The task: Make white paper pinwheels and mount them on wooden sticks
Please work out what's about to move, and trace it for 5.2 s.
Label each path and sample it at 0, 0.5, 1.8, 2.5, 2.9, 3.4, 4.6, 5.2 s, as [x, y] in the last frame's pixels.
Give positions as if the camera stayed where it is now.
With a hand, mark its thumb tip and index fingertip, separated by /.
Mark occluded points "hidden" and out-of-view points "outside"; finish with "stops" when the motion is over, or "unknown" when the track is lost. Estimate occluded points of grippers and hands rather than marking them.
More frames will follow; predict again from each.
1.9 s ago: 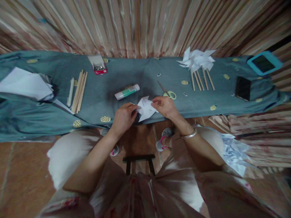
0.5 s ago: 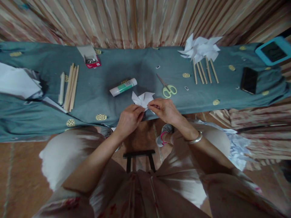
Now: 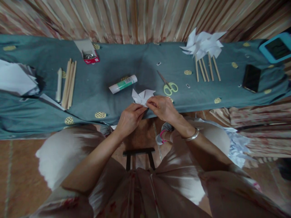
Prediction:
right hand: [148, 103]/[147, 106] [147, 103]/[147, 105] [146, 104]/[146, 106] [145, 104]/[143, 103] [146, 104]/[144, 107] [146, 108]/[143, 105] [149, 108]/[142, 101] [156, 97]/[154, 97]

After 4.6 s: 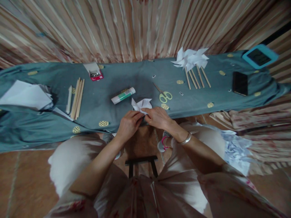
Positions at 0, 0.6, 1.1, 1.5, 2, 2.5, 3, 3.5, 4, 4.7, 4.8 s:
white paper pinwheel: [141, 106] [143, 108] [143, 108] [144, 107] [141, 99] [139, 97] [141, 99] [142, 100] stops
left hand: [141, 119]/[144, 116] [142, 118]/[145, 116] [142, 118]/[144, 116] [141, 116]/[140, 113] [141, 103]/[138, 101] [141, 97]/[138, 98] [143, 98]/[140, 99] [144, 101]/[141, 102] stops
right hand: [147, 115]/[141, 110] [152, 105]/[151, 105] [151, 106]/[150, 105] [151, 104]/[150, 104] [148, 93]/[152, 94] [155, 87]/[151, 93] [149, 93]/[148, 99] [148, 96]/[147, 102] [148, 95]/[150, 105] [147, 98]/[150, 109] [147, 97]/[151, 109]

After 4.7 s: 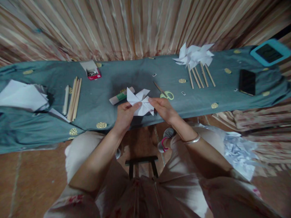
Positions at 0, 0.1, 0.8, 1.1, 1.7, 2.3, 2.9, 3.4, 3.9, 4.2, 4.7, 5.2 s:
white paper pinwheel: [140, 102] [141, 102] [141, 103] [140, 102] [141, 103] [144, 105] [145, 107] [135, 98] [137, 101] [138, 101] [138, 103] [140, 104]
left hand: [144, 102]/[141, 103] [144, 103]/[141, 103] [145, 103]/[142, 103] [143, 103]/[141, 103] [143, 104]/[141, 103] [146, 105]/[143, 106] [147, 107]/[143, 107] [137, 98]/[135, 98] [140, 102]/[138, 103] [141, 102]/[139, 102] [142, 103]/[140, 102] [143, 105]/[142, 105]
right hand: [147, 99]/[150, 110] [147, 98]/[151, 110] [146, 99]/[150, 110] [145, 100]/[151, 110] [146, 102]/[147, 104] [142, 106]/[147, 106] [142, 107]/[145, 106] [152, 102]/[149, 96] [144, 108]/[141, 107] [143, 108]/[141, 108] [144, 106]/[144, 106] [144, 106]/[146, 107]

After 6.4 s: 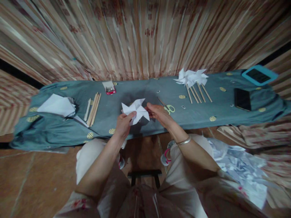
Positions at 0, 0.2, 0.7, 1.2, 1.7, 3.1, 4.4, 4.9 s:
white paper pinwheel: [136, 111] [129, 111] [112, 119] [122, 106] [130, 95] [129, 102] [78, 91] [77, 90]
left hand: [139, 112]/[136, 114] [132, 110]/[127, 113] [114, 120]/[113, 123] [126, 107]/[121, 110] [133, 96]/[130, 99] [131, 102]/[130, 104] [82, 92]/[79, 95] [82, 91]/[80, 93]
right hand: [145, 102]/[144, 110] [145, 100]/[142, 113] [140, 104]/[142, 114] [140, 106]/[141, 114] [141, 100]/[137, 103] [131, 104]/[134, 107] [112, 88]/[111, 90] [110, 90]/[110, 91]

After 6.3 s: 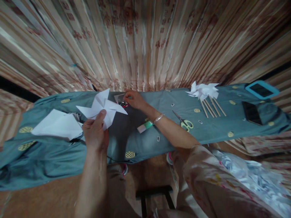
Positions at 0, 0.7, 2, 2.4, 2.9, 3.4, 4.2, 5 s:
white paper pinwheel: [102, 109] [139, 107] [153, 115] [156, 117] [155, 118] [156, 119] stops
metal thumbtack: [125, 99] [164, 124] [168, 120] [158, 120] [159, 120] [159, 121] stops
left hand: [108, 112]/[102, 121] [141, 108]/[138, 109] [157, 116]/[153, 115] [162, 119]/[157, 118] [161, 119]/[157, 118] [162, 120]/[157, 119] [163, 122]/[159, 120] [165, 122]/[159, 119]
right hand: [124, 99]/[123, 102] [164, 124]/[163, 126] [169, 120]/[168, 121] [161, 122]/[159, 122] [160, 122]/[160, 122] stops

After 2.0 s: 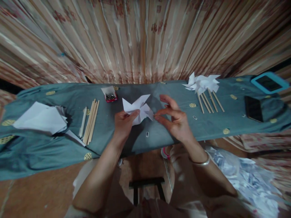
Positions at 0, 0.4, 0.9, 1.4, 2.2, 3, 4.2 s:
white paper pinwheel: [138, 110] [141, 113] [140, 113] [140, 114] [141, 115] [141, 116] [144, 116]
metal thumbtack: [154, 116] [144, 115] [144, 116] [145, 116] [146, 116] [147, 117] hidden
left hand: [142, 111]/[139, 110] [147, 114]/[143, 113] [146, 115]/[142, 113] [147, 116]/[143, 114] stops
right hand: [155, 116]/[154, 117] [147, 118]/[145, 118] [146, 117]/[145, 118] [146, 118]/[146, 119] [146, 119]/[147, 121] [146, 120]/[147, 120] [146, 117]/[146, 116]

